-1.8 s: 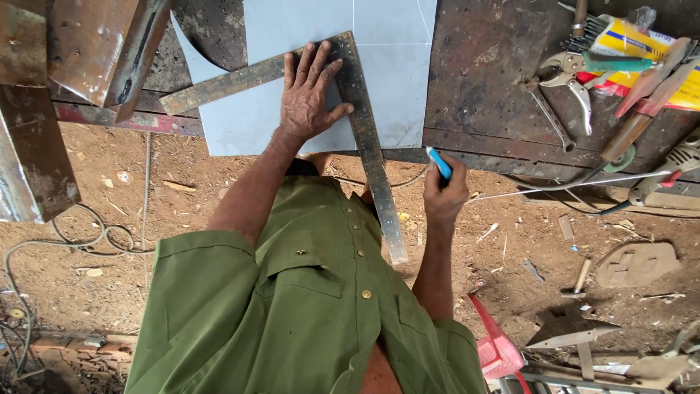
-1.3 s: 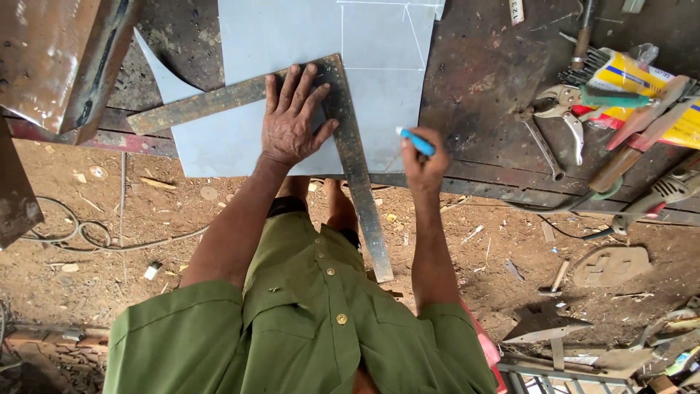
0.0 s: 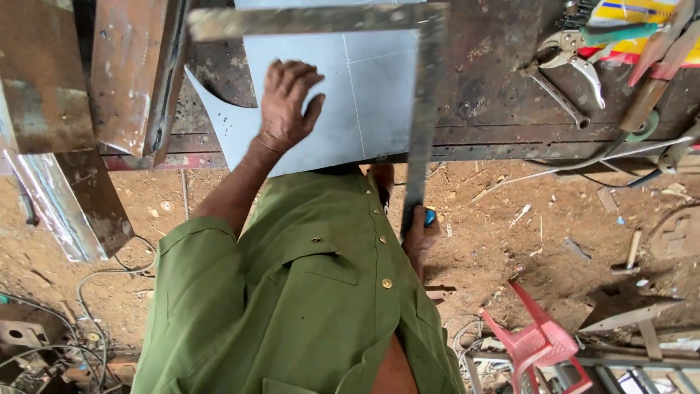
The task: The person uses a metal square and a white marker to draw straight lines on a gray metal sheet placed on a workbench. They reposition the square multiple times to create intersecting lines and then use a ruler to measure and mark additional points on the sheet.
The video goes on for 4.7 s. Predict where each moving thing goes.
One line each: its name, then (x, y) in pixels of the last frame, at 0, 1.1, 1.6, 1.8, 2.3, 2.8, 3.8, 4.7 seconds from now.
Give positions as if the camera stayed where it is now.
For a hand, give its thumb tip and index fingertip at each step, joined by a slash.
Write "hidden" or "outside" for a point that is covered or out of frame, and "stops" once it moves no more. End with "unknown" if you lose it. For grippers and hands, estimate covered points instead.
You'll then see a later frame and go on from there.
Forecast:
rusty L-shaped metal square: (427, 82) (407, 61) (390, 71) (396, 87) (382, 77) (395, 61) (394, 70) (394, 73)
blue and white marker: (429, 217) (426, 191) (425, 197) (440, 204) (450, 186) (449, 179) stops
gray metal sheet: (328, 71) (328, 71) (324, 72) (323, 72) (330, 95) (339, 93) stops
left hand: (326, 96)/(323, 77) (369, 41)/outside unknown
right hand: (418, 208)/(415, 215) (417, 184)/(416, 192) (416, 189)/(416, 197) (430, 197)/(430, 203) (439, 180)/(440, 188) (438, 175)/(440, 168) stops

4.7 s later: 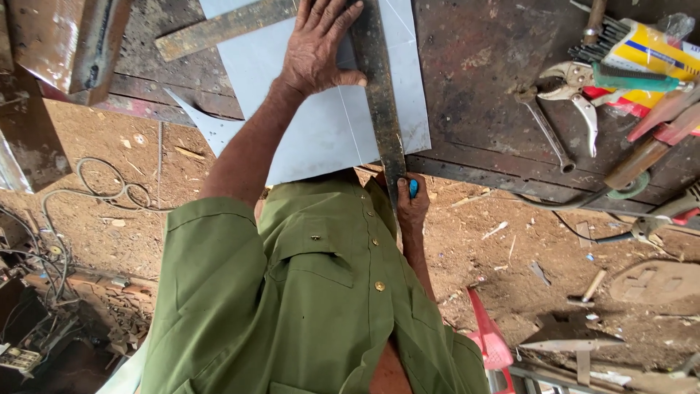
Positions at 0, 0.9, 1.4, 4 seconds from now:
blue and white marker: (412, 188) (411, 187) (434, 185) (406, 196)
left hand: (371, 86)/(358, 6) (368, 88)/(355, 12) (361, 95)/(353, 8) (362, 96)/(339, 24)
right hand: (402, 181)/(406, 176) (398, 182)/(401, 181) (426, 181)/(424, 174) (382, 191)/(404, 169)

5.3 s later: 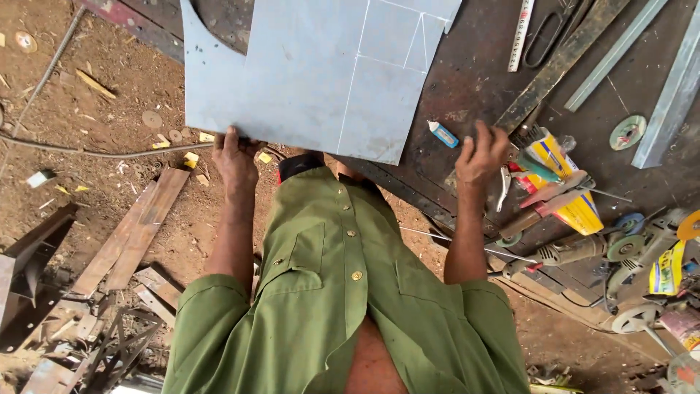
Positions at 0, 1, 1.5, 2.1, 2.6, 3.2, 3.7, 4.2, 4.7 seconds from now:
blue and white marker: (443, 135) (529, 38) (556, 51) (537, 66) (532, 63) (531, 61) (532, 62) (426, 70) (414, 97)
left hand: (231, 129)/(231, 126) (290, 153)/(295, 156) (291, 149)/(294, 153) (323, 91)/(304, 70) stops
right hand: (470, 137)/(479, 121) (511, 31)/(534, 33) (547, 39)/(553, 41) (538, 51)/(541, 52) (535, 50)/(537, 52) (532, 65)/(538, 52) (531, 62)/(539, 51) (417, 67)/(414, 47) (405, 93)/(407, 90)

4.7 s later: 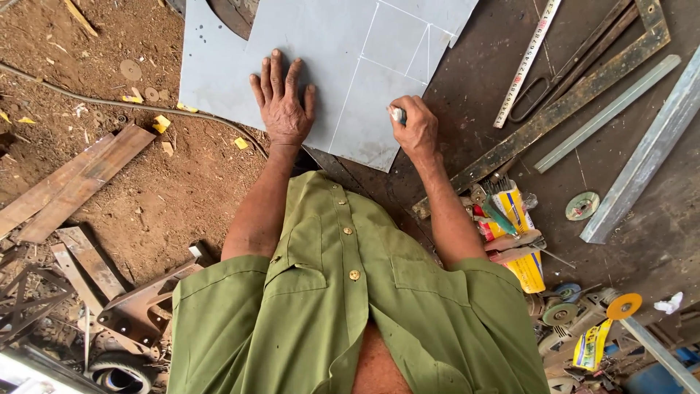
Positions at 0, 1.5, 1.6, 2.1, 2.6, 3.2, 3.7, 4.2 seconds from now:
blue and white marker: (397, 114) (373, 52) (373, 51) (374, 49) (372, 78) (373, 154) (373, 164) (369, 163)
right hand: (390, 109)/(393, 106) (365, 54)/(375, 66) (365, 54)/(378, 66) (367, 54)/(381, 67) (363, 80)/(373, 92) (364, 153)/(374, 159) (365, 162)/(377, 167) (364, 163)/(376, 167)

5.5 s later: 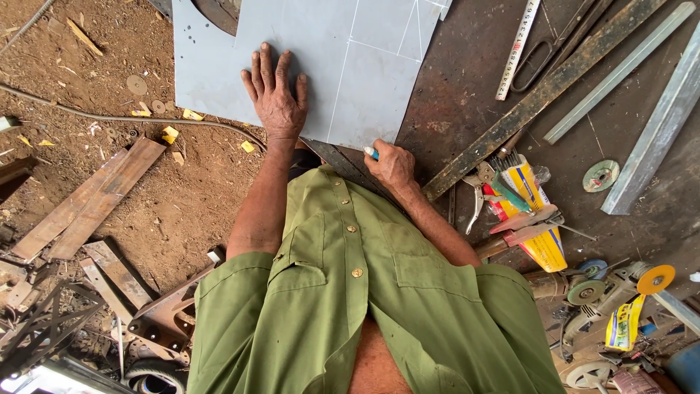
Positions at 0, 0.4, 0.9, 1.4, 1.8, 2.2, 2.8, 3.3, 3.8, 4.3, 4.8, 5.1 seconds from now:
blue and white marker: (371, 152) (371, 152) (371, 153) (371, 152) (411, 81) (425, 78) (430, 81) (429, 100) stops
right hand: (365, 154)/(379, 158) (365, 154)/(380, 158) (365, 154)/(380, 158) (365, 153)/(379, 156) (406, 83)/(402, 60) (420, 78)/(414, 60) (422, 79)/(420, 63) (431, 84)/(435, 80) (426, 75)/(435, 75) (426, 78)/(435, 77) (425, 78)/(433, 79) (425, 81)/(433, 82)

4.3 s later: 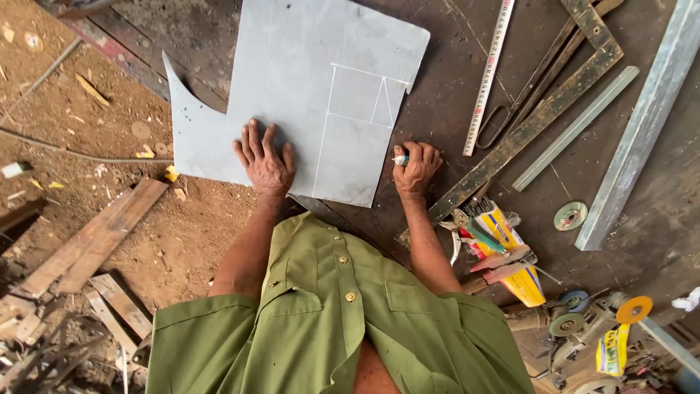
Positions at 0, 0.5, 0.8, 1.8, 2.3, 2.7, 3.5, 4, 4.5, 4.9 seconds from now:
blue and white marker: (400, 160) (399, 160) (400, 160) (400, 159) (400, 160) (390, 185) (384, 177) (382, 174) (383, 178) (383, 183)
left hand: (289, 143)/(273, 125) (287, 144)/(272, 126) (286, 147)/(274, 128) (310, 183)/(307, 157) (348, 221)/(354, 216) (353, 224)/(358, 218) (355, 233)/(356, 224) (352, 227)/(355, 221) (355, 228)/(356, 222) (364, 223)/(363, 210)
right hand: (396, 147)/(405, 144) (395, 147)/(403, 146) (395, 149)/(403, 148) (397, 148)/(403, 148) (396, 148)/(404, 147) (381, 172)/(378, 162) (380, 174)/(373, 160) (386, 176)/(370, 153) (386, 177)/(370, 158) (388, 183)/(368, 165)

